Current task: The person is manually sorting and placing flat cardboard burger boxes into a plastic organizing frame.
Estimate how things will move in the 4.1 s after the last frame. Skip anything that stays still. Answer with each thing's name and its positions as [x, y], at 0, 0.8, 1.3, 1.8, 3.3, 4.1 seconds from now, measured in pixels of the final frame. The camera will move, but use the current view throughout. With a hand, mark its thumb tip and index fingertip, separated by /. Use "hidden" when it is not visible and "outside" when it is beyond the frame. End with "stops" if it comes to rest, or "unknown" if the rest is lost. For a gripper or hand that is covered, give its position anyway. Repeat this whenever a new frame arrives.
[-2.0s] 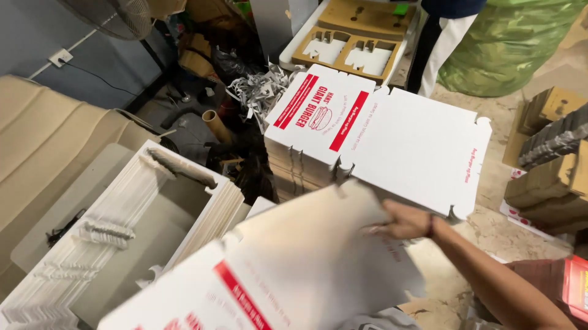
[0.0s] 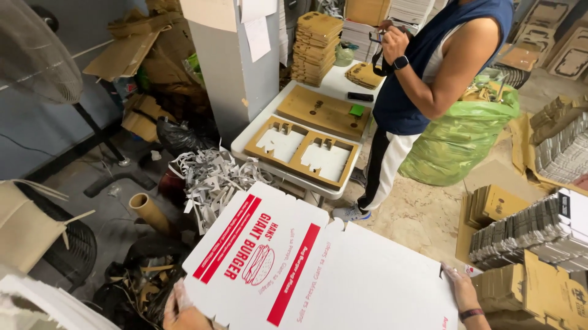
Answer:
bunch of trimmed white burger box blanks: [322, 273] [293, 323] stops
left hand: [179, 282]/[184, 282] outside outside outside outside outside
right hand: [449, 267]/[440, 261] outside outside outside outside outside

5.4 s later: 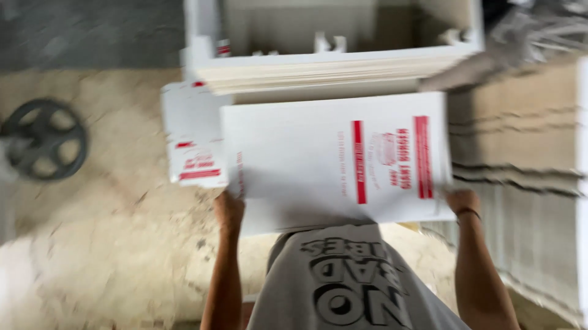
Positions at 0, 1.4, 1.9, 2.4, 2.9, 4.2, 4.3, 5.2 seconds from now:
bunch of white burger box sheets with borders: [337, 165] [336, 170] [337, 169] [345, 192] [372, 207] [332, 180] [330, 177] [340, 179]
left hand: [237, 198]/[228, 191] [242, 197]/[236, 194] [243, 212]/[231, 201] [233, 236]/[231, 232] [218, 269]/[222, 258] [238, 239]/[228, 228] [239, 235]/[220, 226] [424, 201]/[413, 169]
right hand: [440, 190]/[453, 199] [472, 193]/[456, 189] [443, 209]/[441, 207] [429, 247]/[431, 246] [517, 217]/[506, 207] [439, 226]/[437, 218] [435, 233]/[429, 218] [442, 228]/[426, 225]

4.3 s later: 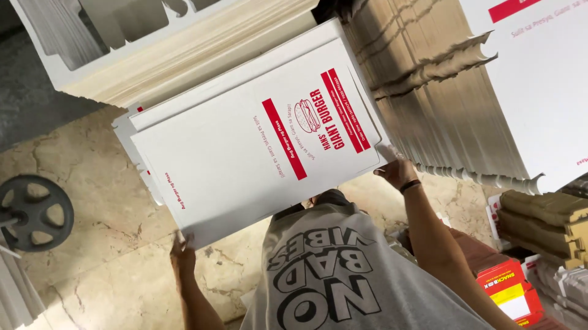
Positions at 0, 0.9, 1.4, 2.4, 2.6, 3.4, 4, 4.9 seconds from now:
bunch of white burger box sheets with borders: [262, 147] [264, 145] [258, 146] [262, 150] [263, 152] [266, 154] [270, 146] [276, 141]
left hand: [192, 233]/[174, 232] [357, 135]/[333, 108] [310, 88]/[297, 57] [314, 120]/[329, 91] [310, 120]/[325, 89] [313, 119]/[325, 91] [295, 192]/[298, 170] [290, 192]/[316, 183]
right hand: [387, 162]/[379, 150] [383, 155]/[369, 157] [376, 121]/[376, 133] [335, 85]/[350, 83] [345, 73]/[351, 73] [320, 75]/[331, 68] [374, 147]/[375, 161] [314, 189]/[315, 193]

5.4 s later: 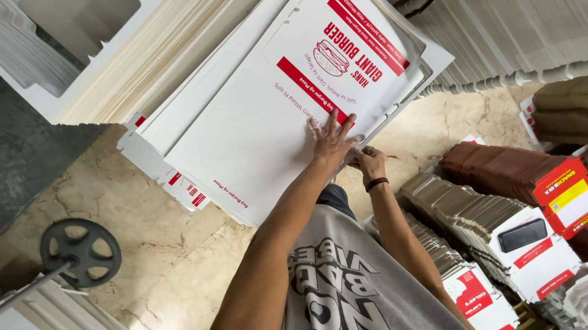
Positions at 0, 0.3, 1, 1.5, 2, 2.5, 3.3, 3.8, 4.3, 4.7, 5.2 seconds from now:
bunch of white burger box sheets with borders: [294, 108] [296, 109] [293, 111] [300, 112] [306, 113] [308, 120] [296, 118] [297, 127] [299, 118] [302, 133] [305, 116]
left hand: [340, 148]/[358, 133] [322, 153]/[353, 130] [339, 147]/[354, 112] [328, 171]/[332, 125] [292, 196]/[299, 162] [263, 220]/[279, 185] [254, 214]/[278, 182] [248, 201]/[269, 169] [266, 200]/[267, 168] [253, 138]/[228, 99] [249, 132]/[229, 91]
right hand: [352, 147]/[354, 153] [348, 149]/[354, 148] [346, 146]/[351, 169] [349, 152]/[356, 172] [345, 165]/[340, 171] [286, 233]/[287, 221] [270, 237]/[276, 243] [264, 236]/[266, 248] [267, 233]/[276, 246] [272, 232]/[276, 241] [293, 225]/[286, 225]

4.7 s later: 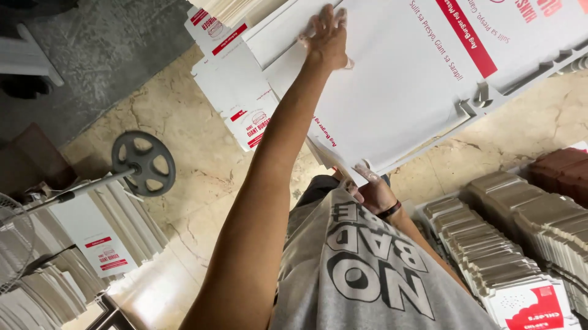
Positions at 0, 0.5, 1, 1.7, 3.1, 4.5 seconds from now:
bunch of white burger box sheets with borders: [427, 60] [427, 46] [435, 66] outside [391, 46] [380, 38]
left hand: [355, 64]/[341, 10] [352, 56]/outside outside [175, 61]/[121, 16] [525, 25]/outside [546, 35]/outside
right hand: [355, 168]/[358, 178] [369, 173]/[356, 174] [415, 148]/[411, 146] outside outside [569, 18]/[586, 31]

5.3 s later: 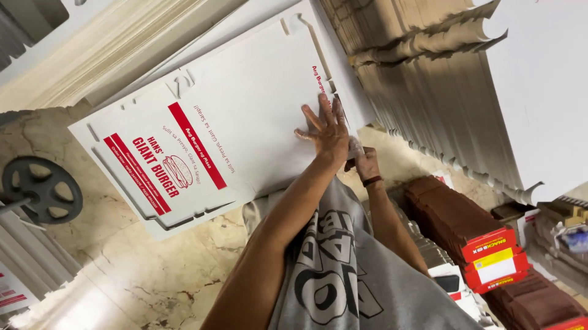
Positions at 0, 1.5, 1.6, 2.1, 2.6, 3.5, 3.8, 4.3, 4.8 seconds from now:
bunch of white burger box sheets with borders: [221, 126] [222, 130] [221, 129] [227, 129] [227, 130] [239, 138] stops
left hand: [342, 147]/[337, 106] [332, 138]/[333, 103] [326, 141]/[330, 102] [328, 142]/[335, 103] [324, 133]/[331, 101] [253, 187]/[255, 147] [252, 182]/[256, 146] [247, 186]/[275, 181] [242, 179]/[261, 148]
right hand: [353, 141]/[347, 159] [350, 139]/[344, 154] [345, 141]/[340, 152] [345, 132]/[345, 156] [351, 135]/[352, 144] [263, 186]/[265, 205] [269, 182]/[268, 202] [263, 186]/[264, 204] [269, 185]/[271, 194]

